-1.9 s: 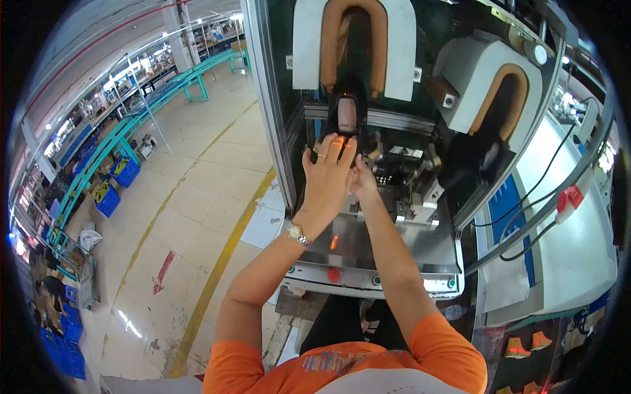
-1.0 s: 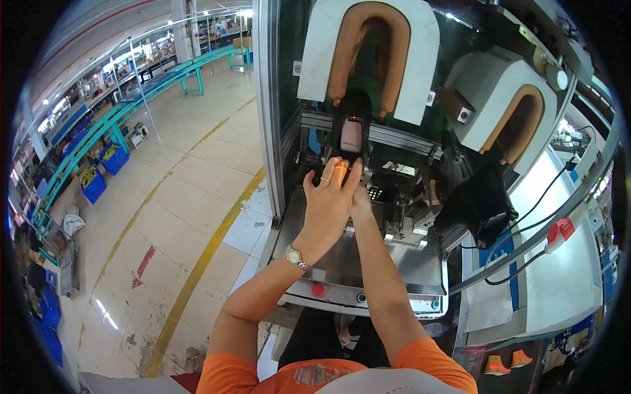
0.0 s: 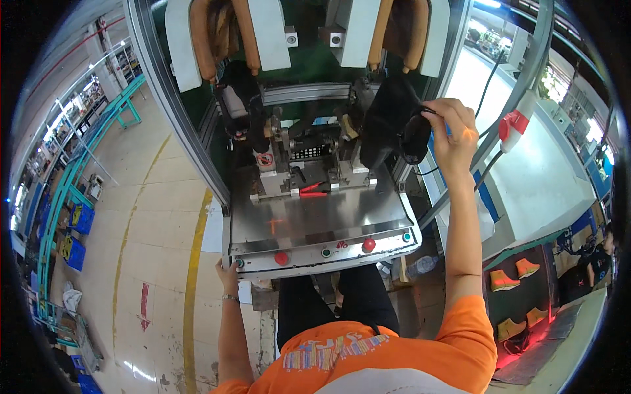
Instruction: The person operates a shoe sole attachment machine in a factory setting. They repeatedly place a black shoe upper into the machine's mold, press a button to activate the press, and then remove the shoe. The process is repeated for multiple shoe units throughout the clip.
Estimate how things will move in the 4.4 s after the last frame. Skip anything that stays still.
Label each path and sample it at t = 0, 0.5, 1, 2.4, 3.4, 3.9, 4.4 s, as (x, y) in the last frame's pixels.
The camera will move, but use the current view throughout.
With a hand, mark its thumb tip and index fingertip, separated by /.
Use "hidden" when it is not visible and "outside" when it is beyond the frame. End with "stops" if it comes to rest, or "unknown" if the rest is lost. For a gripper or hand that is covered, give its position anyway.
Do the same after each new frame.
black shoe upper: (396, 120) (401, 253) (430, 268) (532, 284) stops
white paper sheet: (483, 219) (483, 219) (483, 219) (483, 219) (467, 261) (473, 264) (405, 270)
left hand: (238, 264)/(224, 259) (401, 293)/(399, 265) (408, 256)/(416, 257) (235, 260)/(219, 260) stops
right hand: (432, 116)/(432, 108) (406, 237)/(405, 228) (433, 299)/(437, 284) (456, 205)/(456, 199) (502, 267)/(503, 260) (440, 235)/(437, 234) (414, 244)/(415, 247)

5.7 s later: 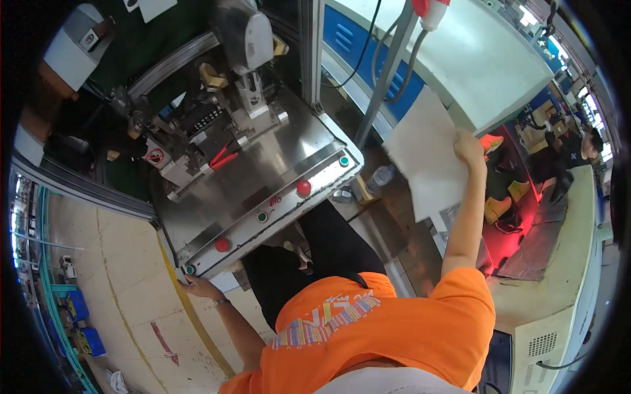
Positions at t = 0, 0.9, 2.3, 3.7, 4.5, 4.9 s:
white paper sheet: (429, 156) (413, 131) stops
black shoe upper: (509, 221) (509, 221) (418, 199) (252, 31) (256, 36) (250, 41)
left hand: (185, 274)/(177, 281) (184, 277)/(176, 282) (245, 229)/(238, 220) (199, 21)/(206, 17) (272, 85)/(274, 45) (299, 112)/(287, 68)
right hand: (455, 142)/(451, 136) (439, 149)/(440, 138) (454, 196)/(455, 199) outside (283, 92)/(265, 93) (269, 86)/(257, 86)

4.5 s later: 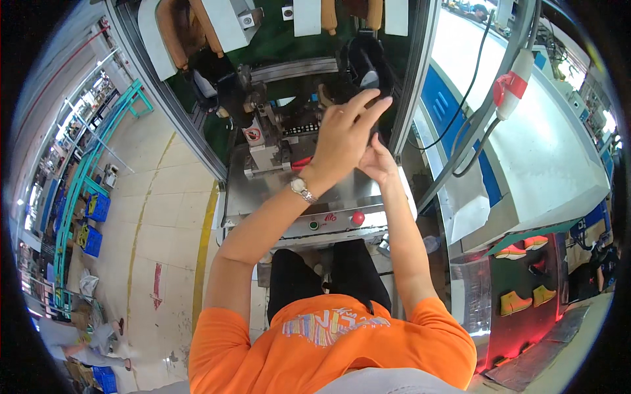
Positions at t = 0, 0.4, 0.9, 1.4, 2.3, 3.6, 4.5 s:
black shoe upper: (369, 79) (360, 80) (359, 78) (362, 78) (355, 62) stops
left hand: (368, 122)/(379, 95) (380, 151)/(383, 115) (375, 153)/(381, 123) (371, 153)/(376, 125) (234, 234)/(218, 229) (220, 236)/(216, 233) (215, 234)/(211, 236)
right hand: (374, 132)/(361, 128) (365, 124)/(356, 119) (366, 129)/(360, 126) (364, 127)/(361, 126) (410, 210)/(417, 204) (416, 204)/(419, 206) (412, 209)/(415, 209)

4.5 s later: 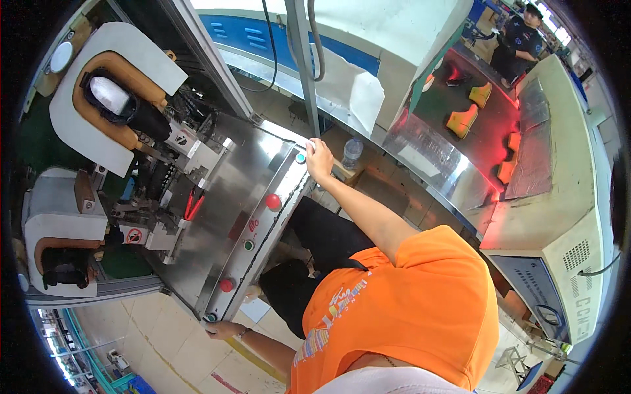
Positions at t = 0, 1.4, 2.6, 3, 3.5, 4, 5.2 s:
black shoe upper: hidden (495, 139) (486, 154) (310, 180) (209, 236) stops
left hand: (205, 324)/(206, 328) (199, 320)/(199, 328) (218, 322)/(217, 310) (222, 315)/(228, 309) (225, 307)/(234, 307) (222, 307)/(231, 309) (222, 313)/(230, 312)
right hand: (310, 144)/(313, 141) (448, 165)/(454, 160) (509, 147)/(502, 138) (370, 145)/(357, 138) (274, 181)/(269, 181) (280, 166)/(273, 163) (275, 169)/(273, 168)

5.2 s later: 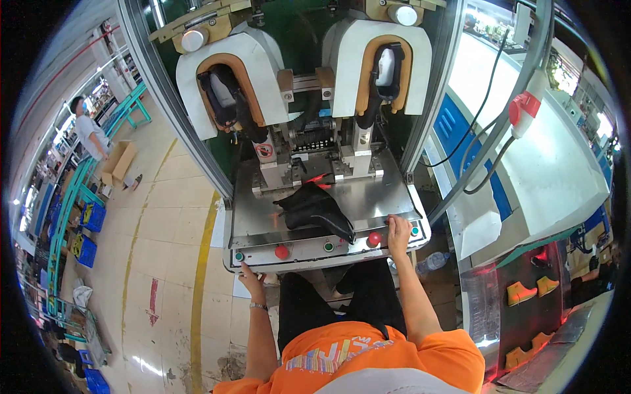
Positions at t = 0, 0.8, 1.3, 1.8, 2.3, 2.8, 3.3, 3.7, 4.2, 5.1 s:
black shoe upper: (229, 100) (229, 100) (229, 100) (229, 100) (229, 100) (229, 100) (229, 100) (229, 100) (216, 93) (478, 296)
black shoe upper: (383, 79) (383, 79) (383, 79) (399, 101) (422, 224) (498, 321) hidden hidden hidden (580, 284)
left hand: (243, 263)/(246, 269) (243, 263)/(246, 269) (247, 266)/(231, 262) (290, 248)/(283, 236) (424, 248)/(420, 225) (420, 295)/(420, 293) (323, 235)/(323, 228) (187, 145)/(180, 138) (185, 54)/(185, 45) (499, 240)/(512, 218)
right hand: (392, 220)/(391, 218) (394, 219)/(392, 219) (423, 83)/(425, 74) (436, 51)/(437, 44) (479, 258)/(511, 224) (506, 321)/(508, 321) (525, 289)/(522, 294) (421, 226)/(416, 218) (361, 243)/(356, 230) (493, 299)/(490, 295)

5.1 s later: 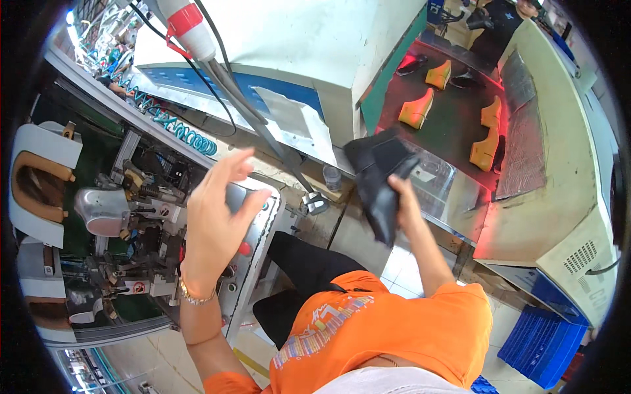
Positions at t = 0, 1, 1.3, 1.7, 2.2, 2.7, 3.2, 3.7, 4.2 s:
black shoe upper: (197, 284) (197, 284) (198, 280) (148, 336) (96, 306) (89, 279) (91, 287) (89, 293) (90, 296)
left hand: (263, 193)/(249, 155) (205, 306)/(200, 308) (210, 305)/(204, 303) (156, 337)/(151, 328) (87, 314)/(87, 311) (80, 297)/(78, 291) (90, 326)/(79, 330) (108, 326)/(95, 320) (115, 330)/(99, 320)
right hand: (388, 176)/(386, 169) (274, 218)/(270, 216) (191, 259)/(195, 256) (128, 314)/(123, 312) (84, 282)/(82, 282) (77, 255)/(73, 252) (116, 279)/(120, 280) (126, 269)/(128, 273) (130, 275)/(132, 279)

